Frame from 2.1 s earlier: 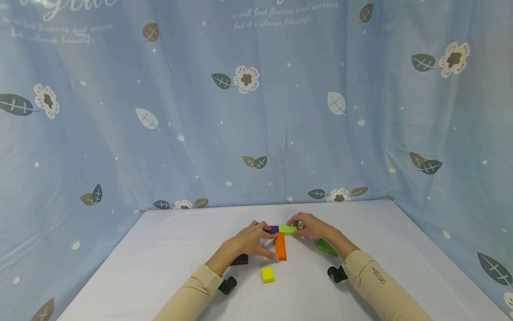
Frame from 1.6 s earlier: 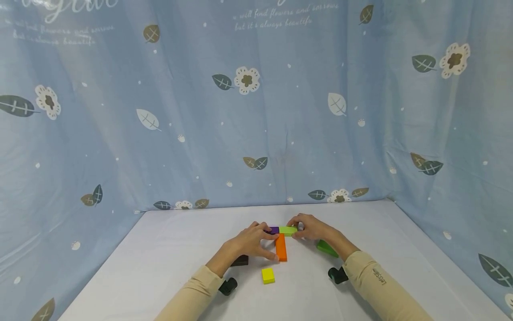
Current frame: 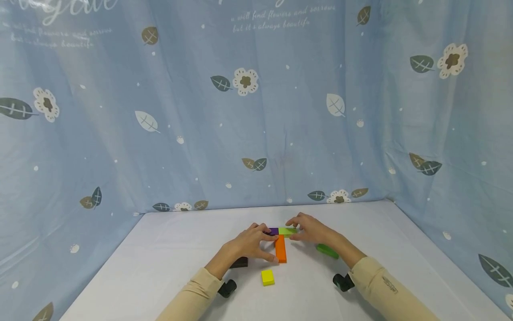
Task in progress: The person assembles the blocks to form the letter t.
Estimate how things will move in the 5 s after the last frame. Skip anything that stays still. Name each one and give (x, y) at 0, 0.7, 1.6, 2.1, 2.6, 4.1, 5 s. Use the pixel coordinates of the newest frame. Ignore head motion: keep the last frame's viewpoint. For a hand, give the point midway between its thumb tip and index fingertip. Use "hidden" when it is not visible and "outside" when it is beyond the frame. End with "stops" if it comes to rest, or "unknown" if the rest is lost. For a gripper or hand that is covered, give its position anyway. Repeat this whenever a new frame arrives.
left hand: (276, 252) (276, 252) (276, 252) (275, 250) (262, 244) (232, 268) (234, 268)
right hand: (287, 234) (279, 248) stops

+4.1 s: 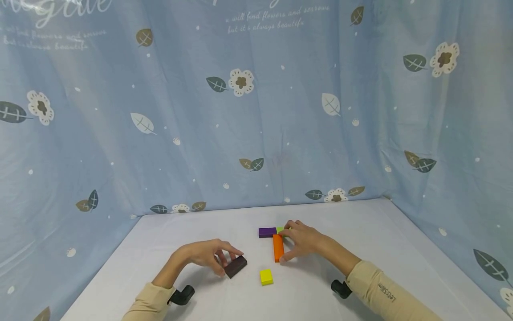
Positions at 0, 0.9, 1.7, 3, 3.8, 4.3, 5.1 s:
dark brown block: (236, 266) (236, 267) (236, 267) (243, 258) (252, 241) (252, 233) (259, 223)
left hand: (230, 269) (232, 268) (233, 271) (241, 260) (251, 243) (251, 235) (258, 226)

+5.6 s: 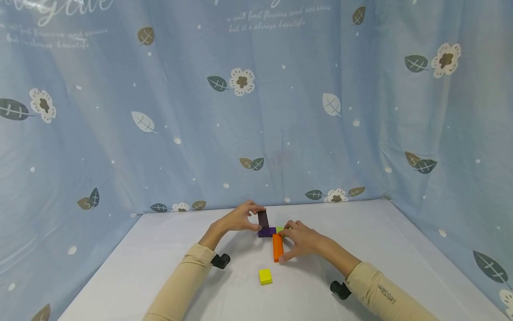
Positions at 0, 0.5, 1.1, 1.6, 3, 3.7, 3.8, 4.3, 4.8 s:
dark brown block: (263, 219) (266, 219) (268, 215) (271, 216) (275, 219) stops
left hand: (262, 221) (265, 220) (267, 218) (270, 218) (272, 221) stops

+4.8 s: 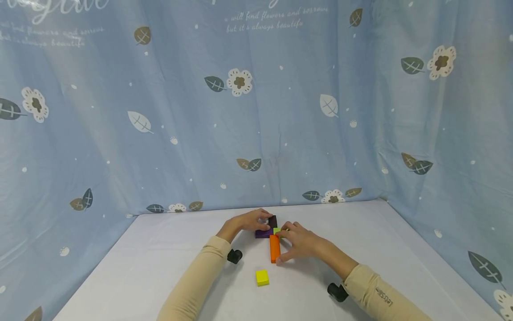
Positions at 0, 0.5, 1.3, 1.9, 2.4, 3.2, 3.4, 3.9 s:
left hand: (270, 225) (270, 224) (269, 226) (272, 235) (273, 239) stops

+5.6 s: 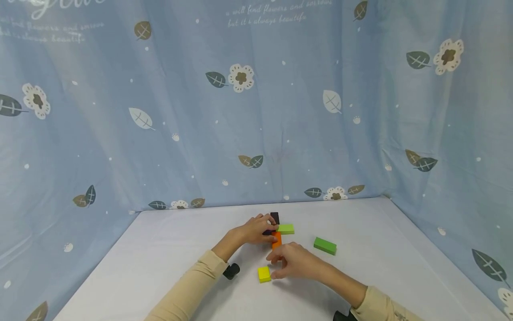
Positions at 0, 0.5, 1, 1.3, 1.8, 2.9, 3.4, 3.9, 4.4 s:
small yellow block: (265, 275) (265, 275) (265, 275) (264, 275) (264, 275) (274, 273) (279, 270) (283, 269) (286, 268)
right hand: (268, 272) (265, 276) (265, 277) (265, 277) (265, 277) (275, 276) (280, 275) (284, 272) (287, 273)

